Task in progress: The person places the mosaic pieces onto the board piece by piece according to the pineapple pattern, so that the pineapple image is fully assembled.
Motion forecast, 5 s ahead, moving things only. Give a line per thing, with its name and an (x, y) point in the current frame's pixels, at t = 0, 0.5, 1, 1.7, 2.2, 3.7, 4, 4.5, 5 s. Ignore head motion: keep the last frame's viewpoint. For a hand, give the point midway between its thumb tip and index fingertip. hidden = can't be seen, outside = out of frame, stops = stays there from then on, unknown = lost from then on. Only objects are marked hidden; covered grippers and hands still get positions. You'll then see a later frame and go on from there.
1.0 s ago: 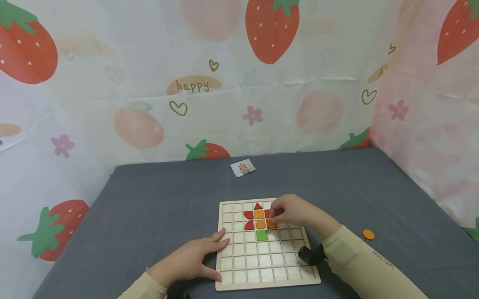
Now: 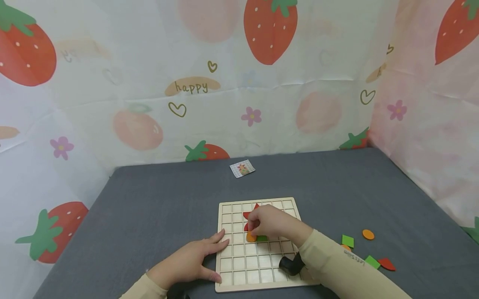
orange round mosaic piece: (368, 234) (368, 234) (368, 234) (368, 234) (368, 234) (369, 235) (369, 237) (339, 222) (304, 225)
right hand: (248, 228) (250, 228) (262, 222) (298, 218) (321, 216) (352, 229) (352, 229) (325, 216) (295, 218)

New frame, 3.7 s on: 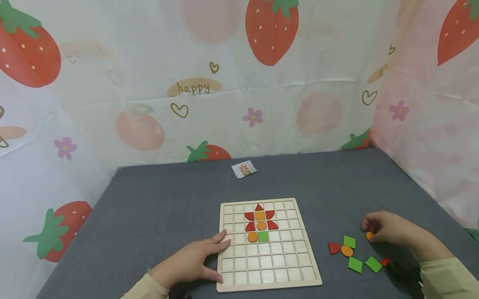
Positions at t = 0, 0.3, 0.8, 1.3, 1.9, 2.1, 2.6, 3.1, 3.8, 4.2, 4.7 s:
orange round mosaic piece: (370, 236) (371, 238) (341, 222) (306, 225) (280, 231) (276, 233) stops
right hand: (354, 230) (353, 230) (327, 217) (297, 219) (275, 222) (272, 224) (270, 226) (268, 224) (255, 231) (260, 226) (284, 219)

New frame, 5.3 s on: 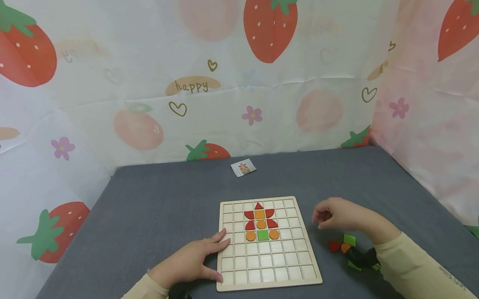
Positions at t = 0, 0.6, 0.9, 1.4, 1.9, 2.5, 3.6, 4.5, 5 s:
orange round mosaic piece: (345, 248) (345, 248) (345, 248) (349, 251) (349, 251) hidden (316, 232) (269, 242) (265, 245)
right hand: (308, 220) (322, 235) (325, 240) (324, 242) (326, 242) (335, 241) (307, 226) (265, 232) (261, 236)

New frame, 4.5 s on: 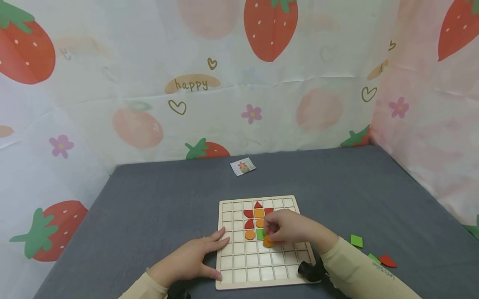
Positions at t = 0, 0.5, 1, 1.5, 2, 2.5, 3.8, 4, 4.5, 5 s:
right hand: (264, 231) (261, 235) (260, 236) (261, 236) (274, 225) (301, 217) (346, 233) (346, 234) (347, 237) (344, 233)

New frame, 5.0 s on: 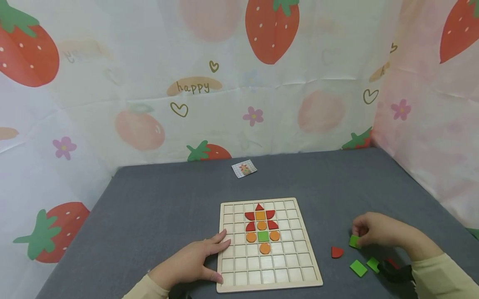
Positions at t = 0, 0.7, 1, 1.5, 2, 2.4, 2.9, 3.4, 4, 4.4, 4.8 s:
green square mosaic piece: (355, 242) (327, 226) (309, 225) (280, 231) (261, 239) (253, 246) stops
right hand: (346, 236) (318, 219) (302, 218) (276, 223) (258, 230) (251, 235) (250, 239) (250, 238) (256, 235) (270, 229) (300, 231)

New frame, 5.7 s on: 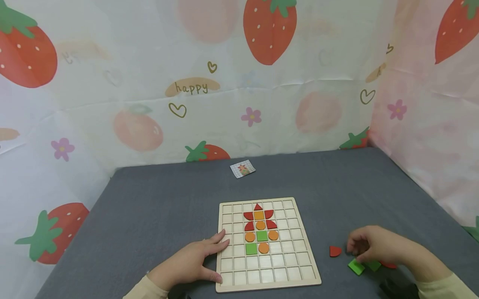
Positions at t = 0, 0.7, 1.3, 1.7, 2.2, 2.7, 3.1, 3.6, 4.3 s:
green square mosaic piece: (356, 267) (355, 266) (334, 254) (313, 238) (286, 243) (276, 244) stops
right hand: (342, 251) (348, 258) (330, 245) (307, 230) (284, 232) (273, 233) stops

